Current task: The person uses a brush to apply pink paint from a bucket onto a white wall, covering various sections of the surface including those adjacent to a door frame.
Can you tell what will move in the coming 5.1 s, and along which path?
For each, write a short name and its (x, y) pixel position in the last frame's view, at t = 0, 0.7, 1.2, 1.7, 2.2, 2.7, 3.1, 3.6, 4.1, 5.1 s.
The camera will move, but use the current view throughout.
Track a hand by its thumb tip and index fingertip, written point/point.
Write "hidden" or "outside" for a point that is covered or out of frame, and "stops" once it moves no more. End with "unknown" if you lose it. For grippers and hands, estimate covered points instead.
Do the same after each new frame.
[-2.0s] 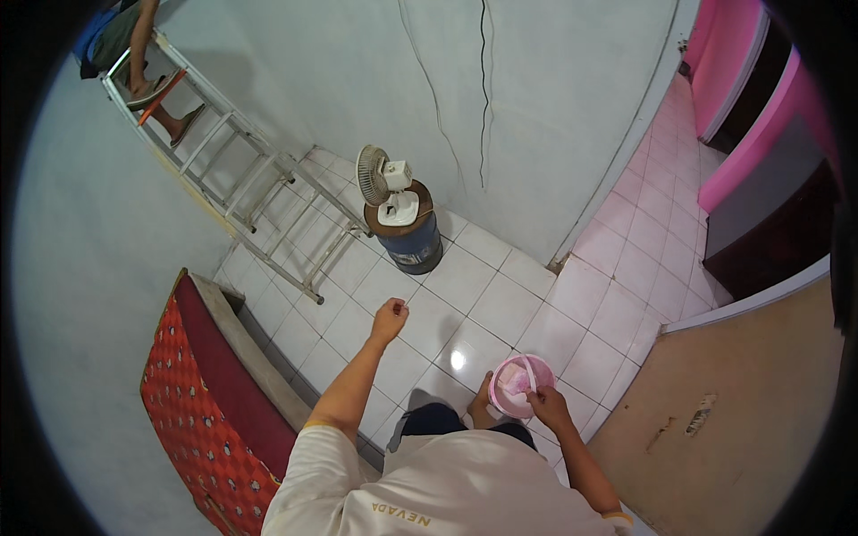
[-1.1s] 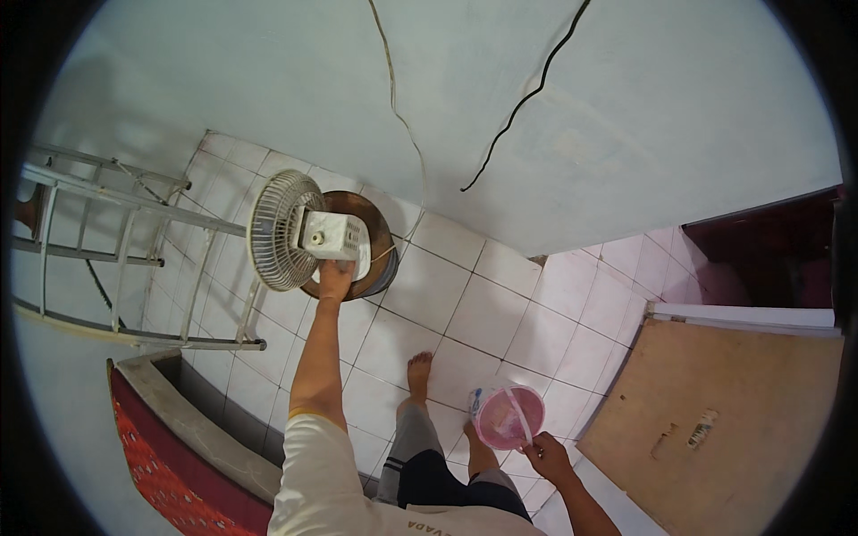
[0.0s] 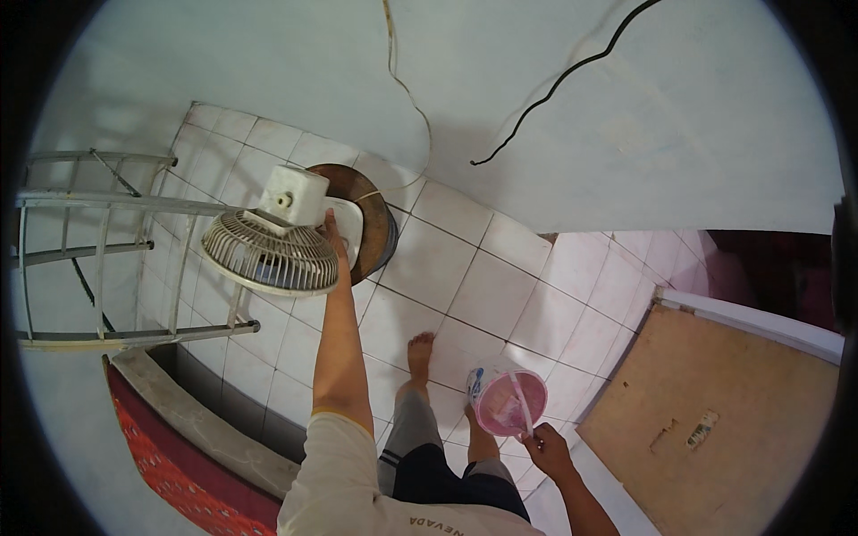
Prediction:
pink paint bucket: (508, 402) (503, 400) (500, 402) (513, 434) (569, 507) outside (588, 528) (586, 491) (572, 486) (568, 471)
paintbrush with orange handle: (512, 413) (507, 412) (503, 416) (506, 440) (537, 491) (556, 522) (565, 525) (574, 512) (584, 503) (614, 525)
white table fan: (286, 230) (280, 235) (280, 237) (307, 240) (307, 240) hidden hidden hidden hidden hidden
left hand: (328, 210)/(302, 214) (324, 214)/(300, 215) (320, 220)/(299, 217) (407, 335)/(392, 321) (543, 487)/(531, 488) (557, 519)/(546, 518) (571, 510)/(564, 506) (570, 474)/(562, 471) (563, 468)/(561, 467) (566, 456)/(564, 454)
right hand: (523, 437)/(529, 436) (517, 436)/(523, 438) (512, 441)/(519, 443) (510, 461)/(513, 462) (530, 501)/(527, 499) (547, 533)/(541, 529) outside/(550, 533) (561, 523)/(561, 517) (571, 505)/(574, 503) (610, 528)/(608, 527)

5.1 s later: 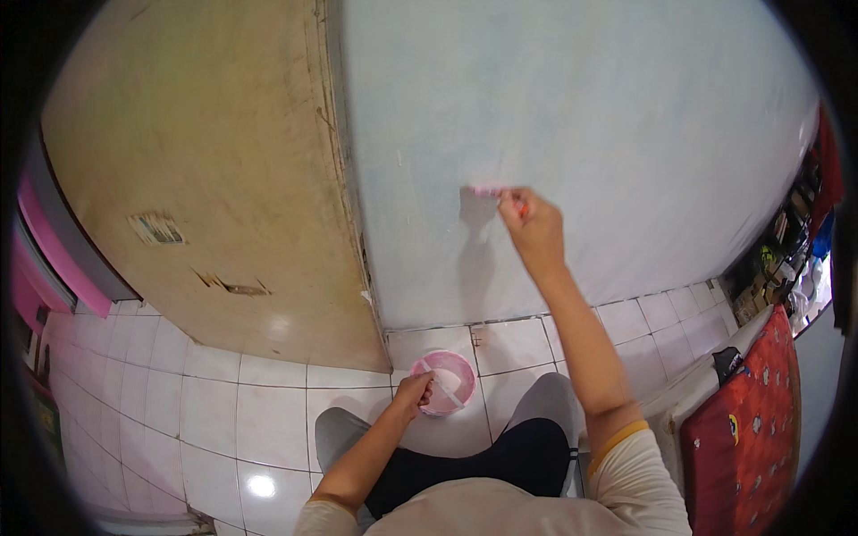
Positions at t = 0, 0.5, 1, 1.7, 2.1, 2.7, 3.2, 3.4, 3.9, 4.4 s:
paintbrush with orange handle: (493, 193) (486, 258) (528, 111) (482, 249) (505, 194) (442, 386) (436, 379) (437, 383) (461, 373) (485, 327)
left hand: (433, 373)/(430, 381) (429, 381)/(423, 389) (418, 393)/(414, 401) (401, 396)/(404, 405) (405, 398)/(405, 406) (415, 402)/(411, 406) (414, 402)/(410, 405) (413, 400)/(409, 402) (414, 391)/(411, 394) (406, 392)/(404, 395)
right hand: (506, 198)/(510, 200) (493, 256)/(498, 256) (532, 155)/(535, 136) (491, 253)/(496, 253) (541, 205)/(536, 205) (447, 390)/(451, 386) (443, 390)/(442, 383) (444, 389)/(442, 382) (491, 372)/(484, 372) (521, 341)/(510, 337)

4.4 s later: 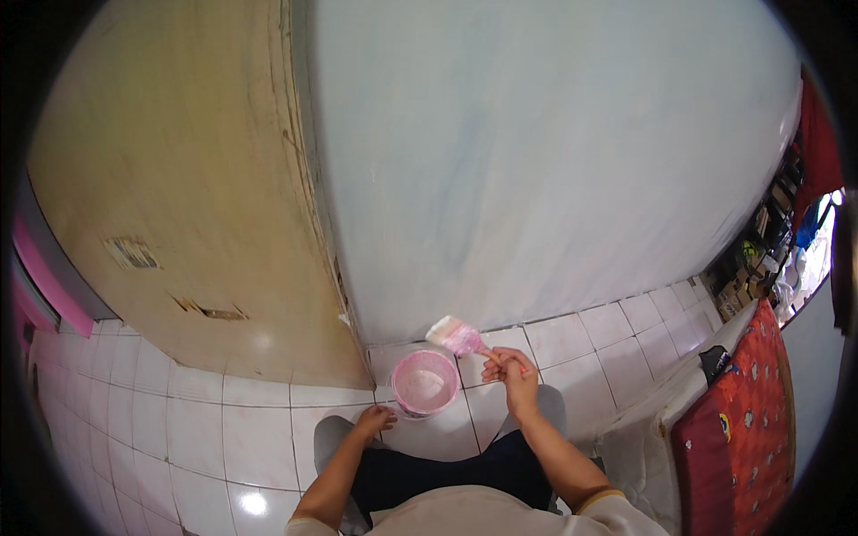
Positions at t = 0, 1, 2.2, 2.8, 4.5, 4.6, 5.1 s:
paintbrush with orange handle: (466, 342) (486, 174) (468, 232) (473, 179) (464, 264) (473, 239) (462, 269)
left hand: (390, 408)/(389, 410) (357, 421)/(353, 419) (356, 414)/(351, 414) stops
right hand: (504, 354)/(492, 350) (510, 139)/(521, 166) (475, 207)/(488, 224) (478, 135)/(494, 160) (474, 249)/(483, 263) (486, 225)/(494, 243) (472, 257)/(481, 268)

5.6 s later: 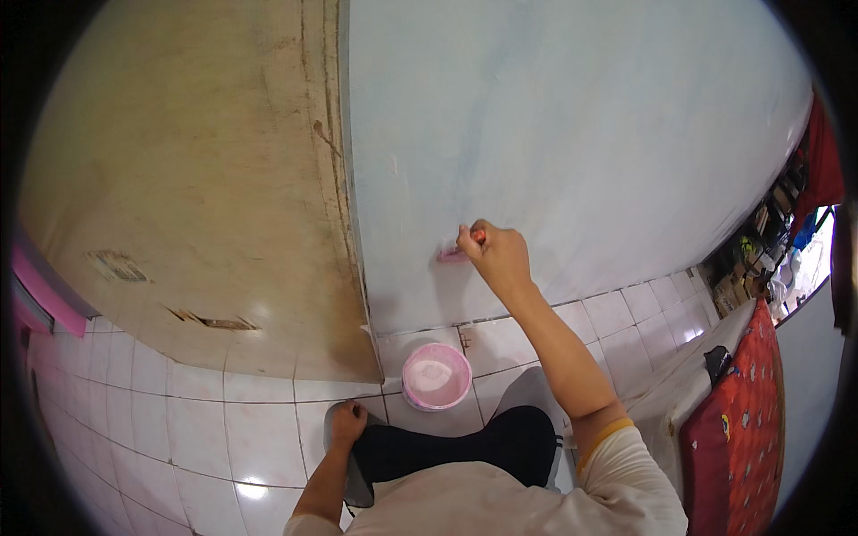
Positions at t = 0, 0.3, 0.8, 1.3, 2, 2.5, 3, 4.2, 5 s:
paintbrush with orange handle: (454, 252) (474, 140) (448, 311) (429, 375) (432, 375) (461, 374) (487, 274) (481, 115) (491, 88)
right hand: (462, 226)/(477, 243) (487, 88)/(505, 113) (478, 300)/(475, 301) (429, 382)/(429, 378) (441, 382)/(436, 375) (493, 377)/(483, 375) (505, 301)/(510, 299) (493, 65)/(510, 81) (501, 27)/(522, 45)

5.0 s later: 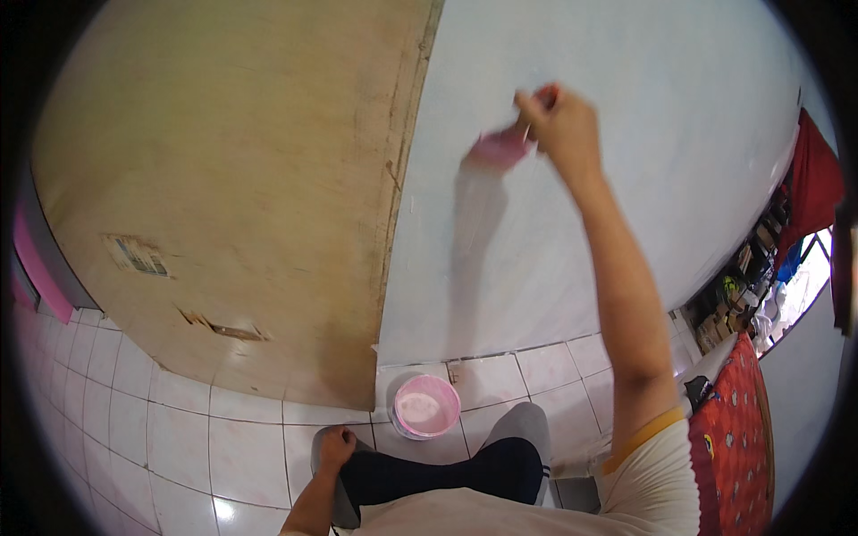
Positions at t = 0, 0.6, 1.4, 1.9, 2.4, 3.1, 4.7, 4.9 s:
paintbrush with orange handle: (505, 145) (456, 293) (456, 270) (550, 163) (534, 262) (476, 341) (450, 393) (464, 348)
right hand: (520, 93)/(534, 108) (463, 267)/(475, 278) (464, 247)/(476, 259) (588, 128)/(592, 154) (553, 240)/(557, 252) (497, 333)/(496, 334) (480, 402)/(473, 399) (484, 364)/(485, 360)

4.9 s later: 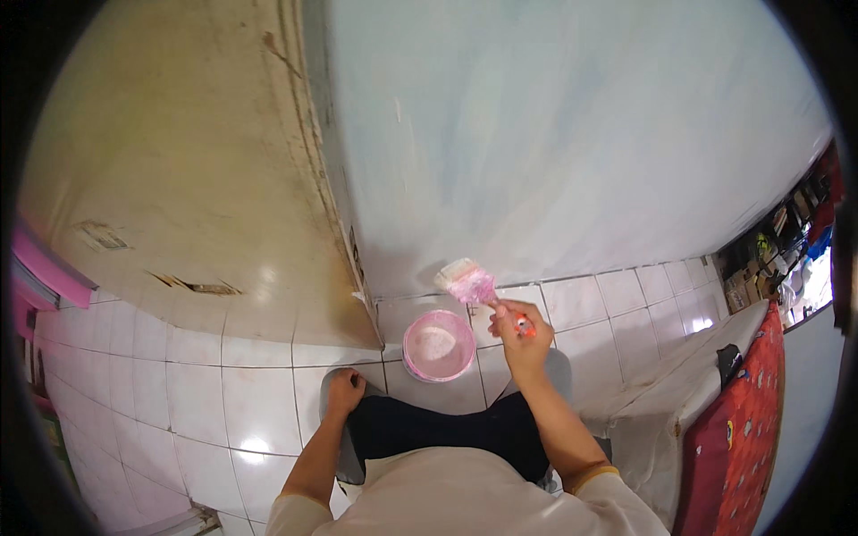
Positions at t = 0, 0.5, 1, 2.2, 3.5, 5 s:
paintbrush with orange handle: (476, 288) (463, 149) (461, 179) outside (457, 227) (470, 330)
left hand: (362, 377)/(356, 375) (362, 375)/(359, 374) (362, 374)/(359, 374) (360, 374)/(357, 373) (361, 374)/(358, 373) (374, 289)/(357, 265)
right hand: (498, 309)/(501, 303) (486, 125)/(503, 143) (475, 144)/(493, 166) unknown

